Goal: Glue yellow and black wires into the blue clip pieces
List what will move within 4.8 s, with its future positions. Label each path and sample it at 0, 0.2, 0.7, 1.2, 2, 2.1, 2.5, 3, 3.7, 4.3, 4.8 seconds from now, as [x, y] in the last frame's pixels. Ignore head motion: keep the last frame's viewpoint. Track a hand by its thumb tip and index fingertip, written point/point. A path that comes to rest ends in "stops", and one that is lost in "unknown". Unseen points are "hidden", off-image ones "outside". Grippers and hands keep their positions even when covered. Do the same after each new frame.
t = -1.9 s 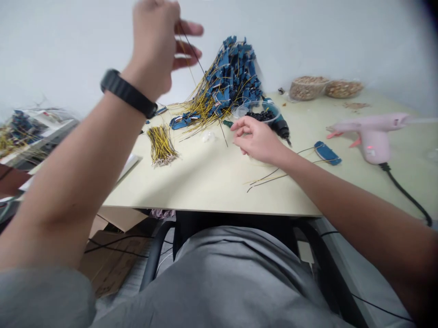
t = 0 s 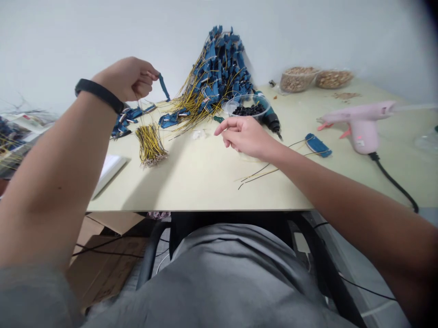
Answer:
blue clip piece: [164, 87] [188, 106] [211, 142] [215, 145] [222, 150] stops
yellow and black wire pair: [134, 128] [134, 132] [170, 171] [176, 173] [185, 171] [186, 171] [196, 174] [192, 165] [194, 158] [191, 170] [190, 174]
left hand: [154, 77]/[146, 68] [176, 88]/[159, 85] [211, 131]/[198, 129] [206, 131]/[199, 137] [219, 139]/[208, 147] [219, 138]/[209, 147] [210, 156]/[205, 152] [198, 168]/[188, 162] [191, 170]/[167, 156] [198, 143]/[189, 146] [214, 148]/[207, 153]
right hand: [223, 138]/[217, 137] [216, 134]/[214, 130] [208, 147]/[210, 144] unknown

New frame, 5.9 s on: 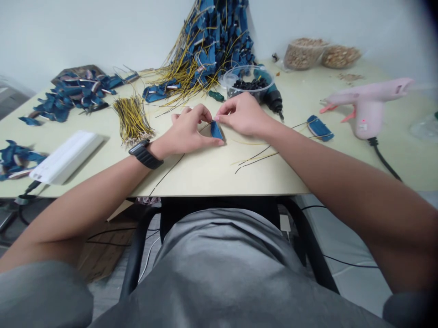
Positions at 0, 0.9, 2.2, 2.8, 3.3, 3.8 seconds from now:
yellow and black wire pair: [180, 159] [178, 160] [167, 160] stops

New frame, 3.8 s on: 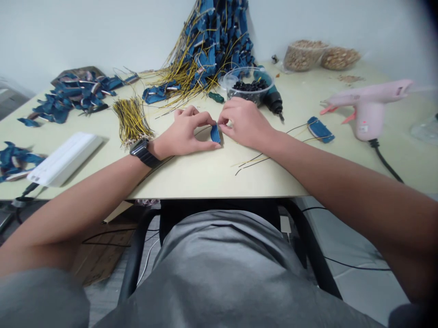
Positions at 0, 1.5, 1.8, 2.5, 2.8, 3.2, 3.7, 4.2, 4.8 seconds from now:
blue clip piece: [215, 134] [215, 135] [214, 136] [214, 136] [214, 136] [214, 136] [216, 134] [215, 125] [213, 123]
yellow and black wire pair: [168, 160] [167, 158] [167, 158] [167, 157] [168, 158] [168, 157] [178, 160] [188, 162] [209, 169]
left hand: [226, 152]/[213, 131] [219, 152]/[213, 132] [220, 153]/[212, 133] [220, 154]/[211, 129] [220, 154]/[211, 131] [219, 154]/[211, 132] [221, 151]/[214, 121] [217, 136]/[208, 114] [210, 116]/[205, 124]
right hand: [222, 124]/[214, 131] [219, 127]/[217, 127] [218, 128]/[215, 126] [217, 127]/[216, 126] [215, 127]/[215, 126] [216, 127]/[215, 125] [216, 125]/[222, 130] [216, 128]/[216, 130] [212, 121]/[206, 120]

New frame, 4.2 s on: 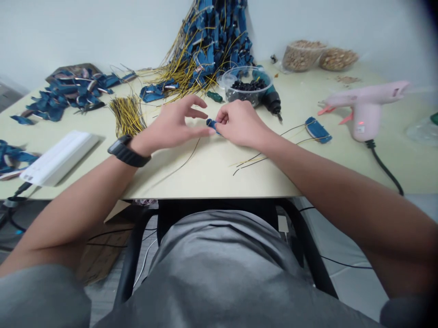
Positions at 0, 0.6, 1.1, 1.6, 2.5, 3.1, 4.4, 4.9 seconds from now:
blue clip piece: [213, 125] [211, 122] [205, 119] [203, 114] [208, 105] [205, 106] stops
yellow and black wire pair: [186, 161] [207, 169] [210, 169] [211, 168] [220, 166] [234, 163] [236, 166] [236, 166]
left hand: [215, 136]/[206, 113] [207, 116]/[203, 124] [202, 108]/[207, 116] [204, 104]/[208, 106] [210, 104]/[210, 99] [212, 109]/[219, 105] [205, 99]/[218, 93] [209, 114]/[217, 87]
right hand: [214, 127]/[214, 130] [211, 121]/[204, 120] [202, 119]/[199, 114] [195, 112]/[197, 105] [188, 115]/[210, 122] [195, 122]/[213, 128] [207, 107]/[201, 105] [209, 109]/[203, 113]

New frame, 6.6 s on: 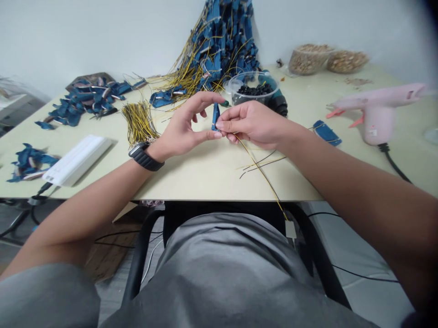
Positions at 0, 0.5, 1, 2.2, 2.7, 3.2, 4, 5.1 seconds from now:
blue clip piece: [216, 118] [216, 120] [216, 119] [210, 107] [212, 111] [212, 108] [210, 107] [211, 101]
yellow and black wire pair: [259, 167] [260, 167] [261, 165] [234, 121] [233, 122] [232, 123] [233, 120] [232, 117]
left hand: [224, 140]/[222, 103] [223, 142]/[219, 108] [226, 134]/[228, 113] [210, 116]/[223, 96] [215, 120]/[228, 105] [215, 123]/[220, 99] [211, 119]/[207, 105] [205, 109]/[207, 99]
right hand: [204, 131]/[220, 130] [204, 129]/[223, 131] [203, 125]/[222, 127] [208, 113]/[215, 114] [221, 113]/[213, 118] [220, 116]/[212, 121] [219, 115]/[208, 116] [217, 109]/[207, 111]

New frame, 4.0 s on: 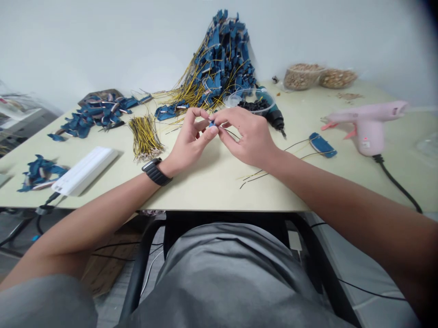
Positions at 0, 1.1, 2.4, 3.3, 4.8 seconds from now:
blue clip piece: [211, 122] [212, 117] [213, 118] [216, 119] [220, 127]
yellow and black wire pair: [233, 134] [232, 131] [235, 131] [235, 132] [258, 157]
left hand: [213, 133]/[208, 120] [207, 124]/[209, 114] [209, 137]/[202, 116] [215, 141]/[204, 115] [220, 156]/[218, 124]
right hand: [219, 129]/[210, 130] [218, 124]/[208, 125] [221, 121]/[215, 128] [221, 124]/[213, 127] [213, 143]/[223, 145]

